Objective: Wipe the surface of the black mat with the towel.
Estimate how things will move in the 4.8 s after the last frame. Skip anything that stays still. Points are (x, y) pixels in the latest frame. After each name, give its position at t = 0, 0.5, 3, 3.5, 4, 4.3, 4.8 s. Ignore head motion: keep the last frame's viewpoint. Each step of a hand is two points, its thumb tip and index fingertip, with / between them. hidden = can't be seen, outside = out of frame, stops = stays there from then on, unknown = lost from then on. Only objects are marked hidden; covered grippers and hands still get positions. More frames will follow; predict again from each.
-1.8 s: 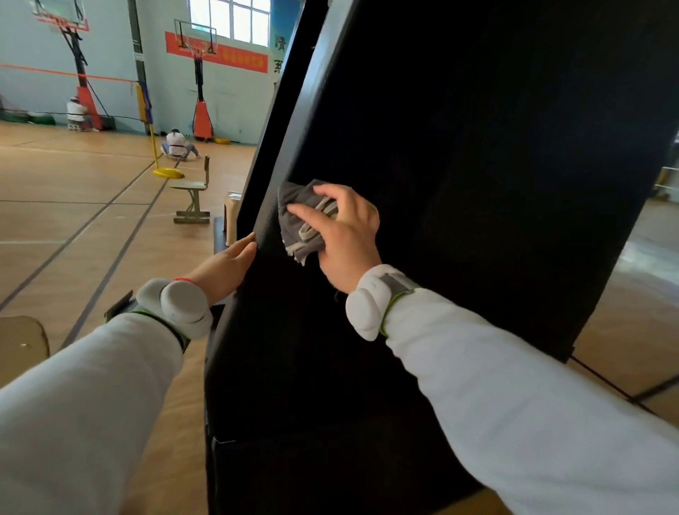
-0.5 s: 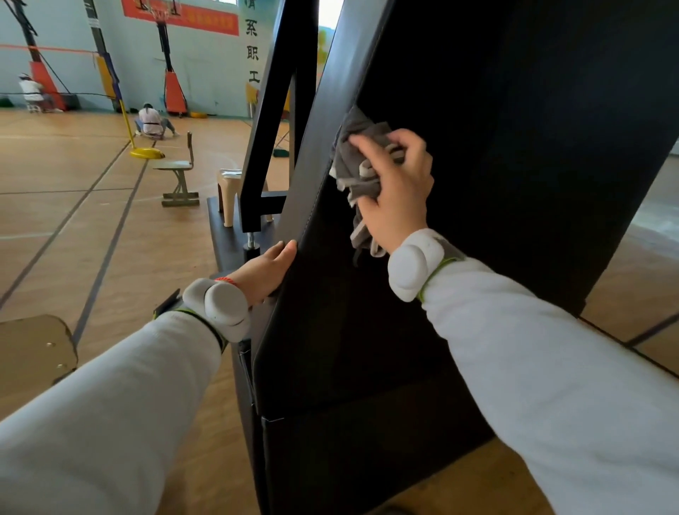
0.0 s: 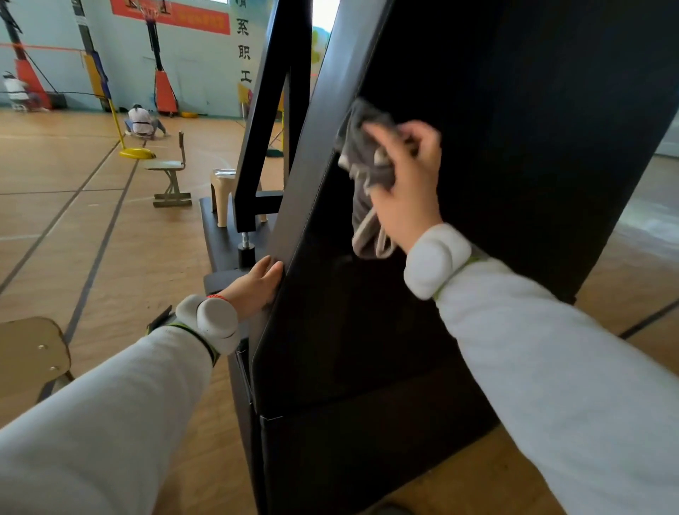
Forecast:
gray towel: (338, 219) (322, 262) hidden (298, 324) (300, 326) (305, 367) (294, 351)

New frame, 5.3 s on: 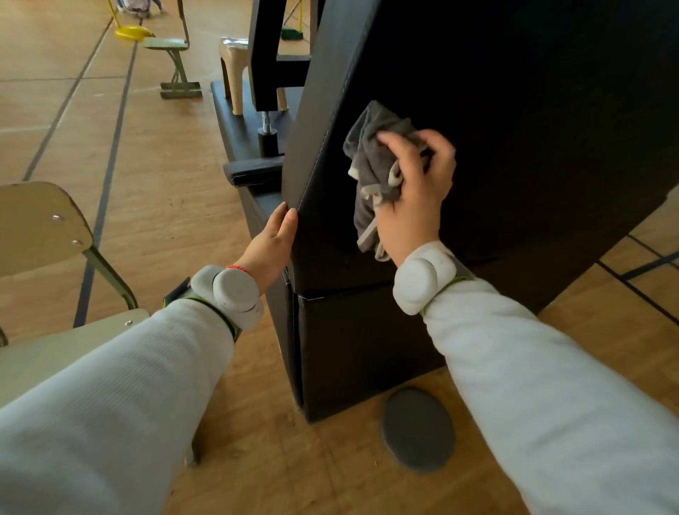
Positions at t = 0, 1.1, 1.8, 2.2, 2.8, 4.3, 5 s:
gray towel: (375, 168) (347, 287) (347, 170) (320, 256) (309, 221) (294, 263) (312, 301)
left hand: (290, 210)/(284, 200) (280, 217)/(287, 212) (261, 211)/(263, 212) (261, 215)/(264, 217) (245, 225)/(248, 231) (246, 244)/(250, 249) (249, 241)/(253, 247)
right hand: (371, 188)/(376, 148) (356, 293)/(347, 266) (347, 181)/(344, 146) (327, 270)/(321, 242) (314, 242)/(306, 211) (298, 274)/(290, 252) (316, 297)/(307, 277)

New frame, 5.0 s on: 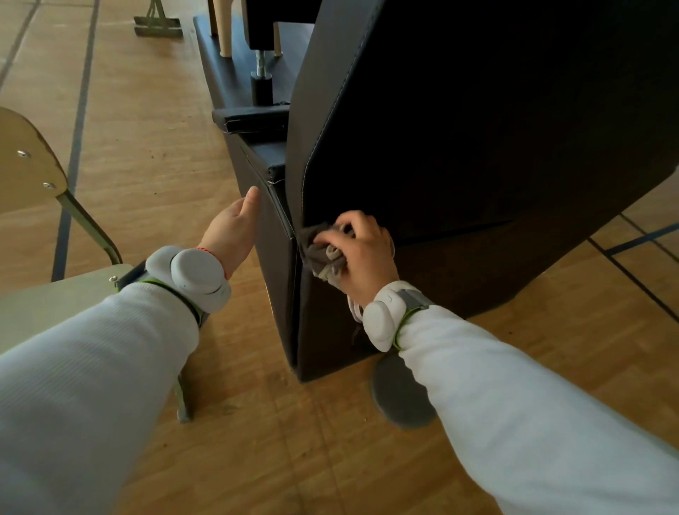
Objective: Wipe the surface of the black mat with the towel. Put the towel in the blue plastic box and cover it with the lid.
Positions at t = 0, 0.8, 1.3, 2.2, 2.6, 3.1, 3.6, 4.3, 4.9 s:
gray towel: (323, 256) (316, 248) (326, 256) (445, 246) (463, 271) (506, 307) (584, 351) outside outside
left hand: (253, 186)/(255, 195) (267, 182)/(268, 193) (282, 177)/(285, 184) (301, 218)/(302, 188) (337, 238)/(340, 246) (406, 235)/(401, 249) (523, 275)/(508, 283) outside outside
right hand: (327, 252)/(318, 229) (326, 262)/(315, 239) (340, 270)/(318, 248) (452, 243)/(446, 234) (474, 255)/(458, 231) (523, 267)/(515, 244) (608, 319)/(601, 299) outside outside

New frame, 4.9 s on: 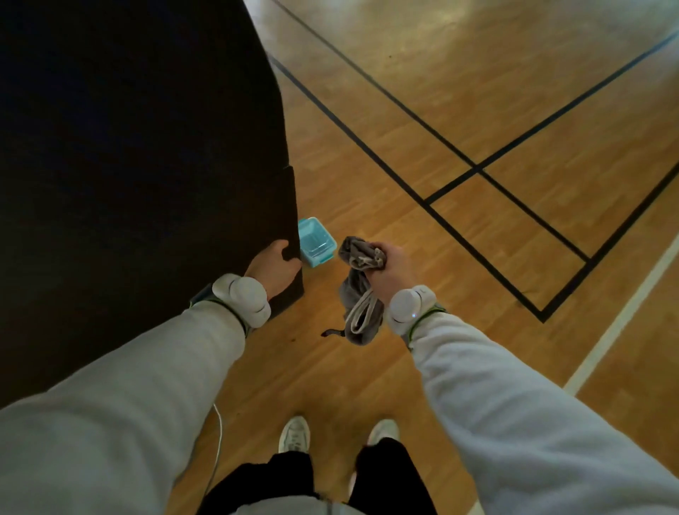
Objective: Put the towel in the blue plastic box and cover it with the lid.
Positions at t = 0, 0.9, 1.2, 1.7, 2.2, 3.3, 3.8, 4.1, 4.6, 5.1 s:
gray towel: (361, 289) (379, 208) (360, 202) (336, 226) (331, 231) (328, 235) (331, 233) stops
left hand: (298, 256)/(287, 235) (347, 193)/(327, 192) (329, 200)/(311, 200) (310, 228)/(294, 226) (305, 240)/(307, 246) (306, 238)/(298, 236) (308, 235)/(309, 236) (309, 234)/(303, 234) stops
right hand: (369, 267)/(361, 252) (377, 192)/(375, 180) (364, 191)/(360, 187) (336, 215)/(334, 215) (326, 223)/(323, 229) (323, 226)/(320, 231) (325, 225)/(324, 227) (326, 224)/(325, 227) (330, 221)/(329, 223) (330, 219)/(329, 220)

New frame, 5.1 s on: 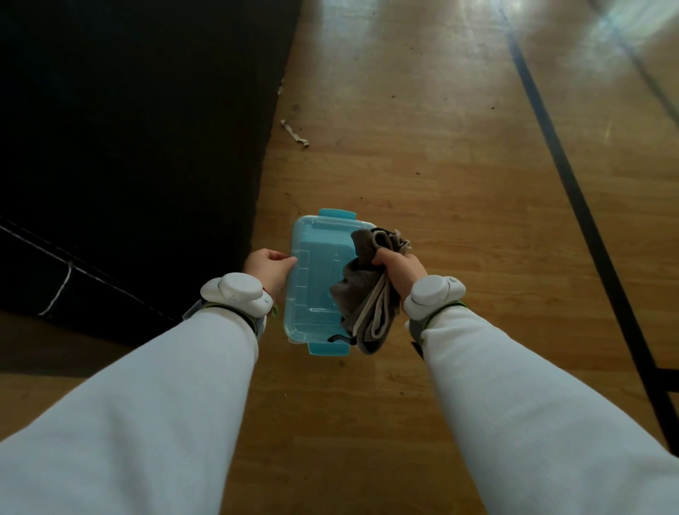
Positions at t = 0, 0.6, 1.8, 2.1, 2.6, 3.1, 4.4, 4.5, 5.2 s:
gray towel: (369, 288) (381, 283) (383, 281) (385, 282) (380, 290) (390, 283) (383, 231) (378, 222) (309, 246)
blue plastic box: (328, 284) (324, 274) (336, 283) (328, 287) (331, 287) (323, 281) (285, 282) stops
clear plastic lid: (331, 279) (325, 272) (347, 281) (354, 284) (359, 283) (368, 282) (353, 237) (347, 225) (283, 216)
left hand: (295, 259)/(288, 256) (287, 240)/(282, 233) (309, 246)/(315, 252) (336, 255)/(336, 254) (357, 255)/(349, 258) (341, 247)/(337, 250) (363, 231)/(353, 237) (357, 221)/(348, 229) (239, 234)/(254, 235)
right hand: (372, 258)/(372, 259) (384, 253)/(378, 245) (385, 255)/(380, 249) (389, 256)/(386, 250) (353, 244)/(374, 234) (360, 240)/(373, 228) (355, 186)/(363, 176) (358, 173)/(364, 163) (312, 180)/(310, 203)

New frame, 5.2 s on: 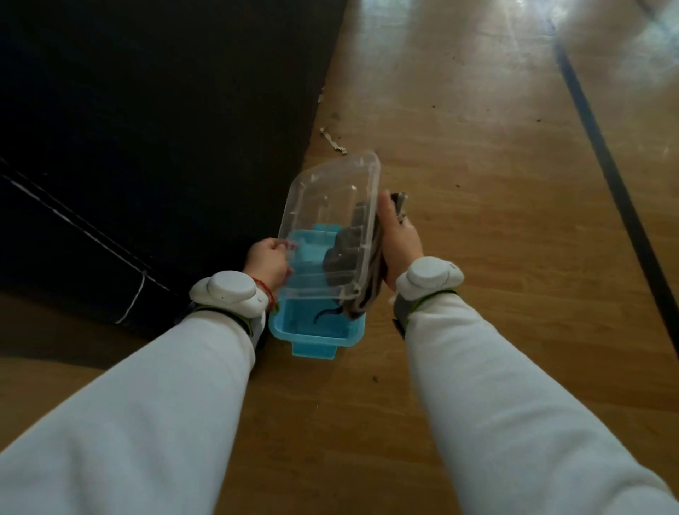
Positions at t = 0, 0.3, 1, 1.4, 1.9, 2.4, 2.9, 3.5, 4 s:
gray towel: (359, 260) (320, 296) (382, 306) (389, 305) (389, 305) (389, 305) (389, 305) (385, 300) (371, 291)
blue plastic box: (320, 292) (320, 292) (389, 303) (393, 305) (393, 305) (393, 305) (393, 305) (390, 305) (376, 297)
clear plastic lid: (330, 227) (315, 214) (348, 250) (384, 250) (409, 231) (398, 277) (392, 297) (390, 299) (376, 291)
left hand: (284, 242)/(298, 244) (285, 252)/(300, 253) (305, 271)/(320, 275) (338, 256)/(350, 252) (354, 235)/(357, 228) (373, 265)/(368, 263) (359, 296)/(354, 289) (358, 283)/(355, 268) (336, 276)/(325, 259)
right hand: (364, 193)/(357, 215) (330, 252)/(344, 241) (424, 310)/(429, 313) (464, 209)/(434, 232) (469, 218)/(437, 242) (431, 284)/(439, 288) (428, 308)/(433, 302) (421, 291)/(428, 299) (403, 284)/(409, 291)

